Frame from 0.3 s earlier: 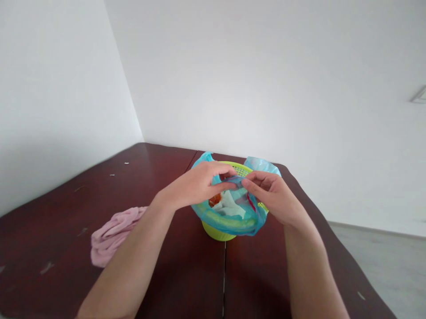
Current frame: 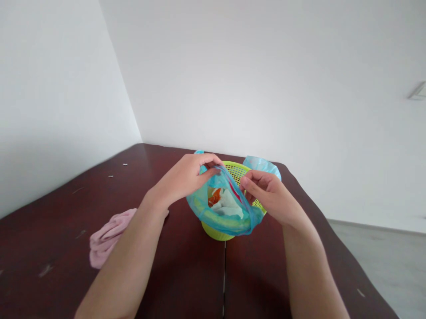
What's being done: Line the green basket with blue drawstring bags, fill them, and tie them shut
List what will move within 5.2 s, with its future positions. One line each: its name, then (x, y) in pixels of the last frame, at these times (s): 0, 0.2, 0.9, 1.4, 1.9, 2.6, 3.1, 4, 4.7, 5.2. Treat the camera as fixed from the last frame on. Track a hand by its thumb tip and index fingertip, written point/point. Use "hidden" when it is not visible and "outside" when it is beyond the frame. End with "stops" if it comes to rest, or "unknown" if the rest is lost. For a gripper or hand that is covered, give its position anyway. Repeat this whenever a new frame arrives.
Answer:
blue drawstring bag with trash: (225, 200) (225, 203) (224, 204) (227, 195) (226, 196) (226, 201) (227, 202) (228, 196) (228, 183) (237, 188)
left hand: (222, 170)/(224, 171) (217, 167)/(214, 167) (244, 182)/(231, 184) (226, 162)/(222, 162) (221, 152)/(227, 153) (198, 158)/(190, 171) (202, 150)/(198, 167) (210, 154)/(207, 153) (168, 118)/(172, 106) (219, 145)/(200, 136)
right hand: (237, 178)/(243, 194) (230, 183)/(239, 195) (235, 176)/(238, 193) (253, 172)/(264, 187) (268, 177)/(267, 175) (248, 181)/(253, 188) (265, 197)/(254, 228) (282, 161)/(286, 143) (295, 175)/(306, 151) (303, 168)/(289, 167)

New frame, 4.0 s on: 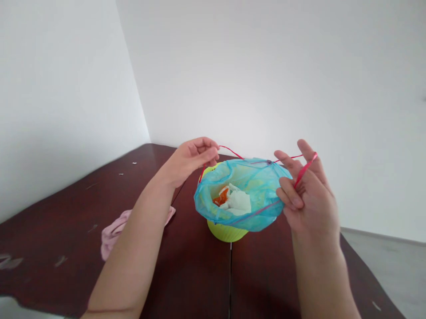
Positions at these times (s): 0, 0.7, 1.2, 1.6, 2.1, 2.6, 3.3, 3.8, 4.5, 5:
blue drawstring bag with trash: (238, 195) (239, 182) (249, 185) (249, 194) (246, 186) (244, 187) (266, 196) (258, 206) (249, 207) (246, 199)
left hand: (221, 153)/(217, 152) (184, 115)/(187, 105) (233, 142)/(213, 133) (177, 112)/(176, 161) (126, 88)/(170, 129) (107, 97)/(154, 99) (261, 202)/(230, 115) (262, 242)/(272, 162) (264, 193)/(269, 198) (251, 159)/(252, 169)
right hand: (295, 160)/(298, 143) (307, 176)/(319, 151) (319, 167)/(303, 166) (390, 177)/(375, 191) (350, 170)/(352, 172) (345, 170)/(340, 174) (385, 171)/(344, 190) (255, 217)/(250, 219) (259, 200)/(264, 183) (270, 182)/(270, 200)

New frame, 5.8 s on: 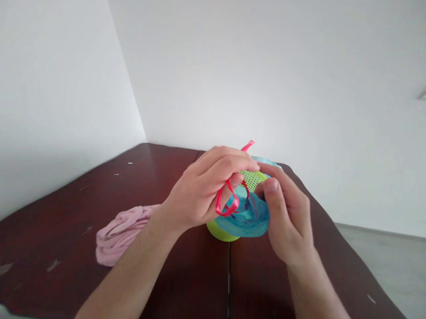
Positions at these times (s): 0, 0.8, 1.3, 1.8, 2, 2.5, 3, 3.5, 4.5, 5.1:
blue drawstring bag with trash: (245, 213) (261, 199) (243, 196) (249, 182) (243, 176) (230, 164) (233, 173) (275, 165) hidden (242, 155)
green plastic mesh basket: (231, 213) (231, 213) (231, 213) (231, 213) (231, 213) (231, 213) (231, 213) (231, 213) (228, 231) (230, 236)
left hand: (248, 183)/(267, 174) (255, 199)/(243, 223) (244, 183)/(238, 181) (251, 192)/(259, 187) (251, 172)/(248, 187) (238, 153)/(236, 149) (257, 222)/(244, 214) (226, 163)/(222, 153) (218, 178)/(223, 153) (236, 185)/(253, 168)
right hand: (264, 181)/(248, 166) (305, 154)/(302, 165) (308, 165)/(293, 189) (252, 193)/(247, 158) (251, 203)/(231, 165) (252, 192)/(234, 173) (235, 200)/(233, 170) (307, 166)/(317, 158) unknown

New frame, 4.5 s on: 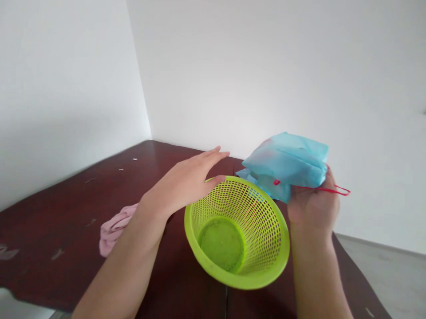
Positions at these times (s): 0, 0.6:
left hand: (225, 180)/(230, 156) (243, 187)/(261, 172)

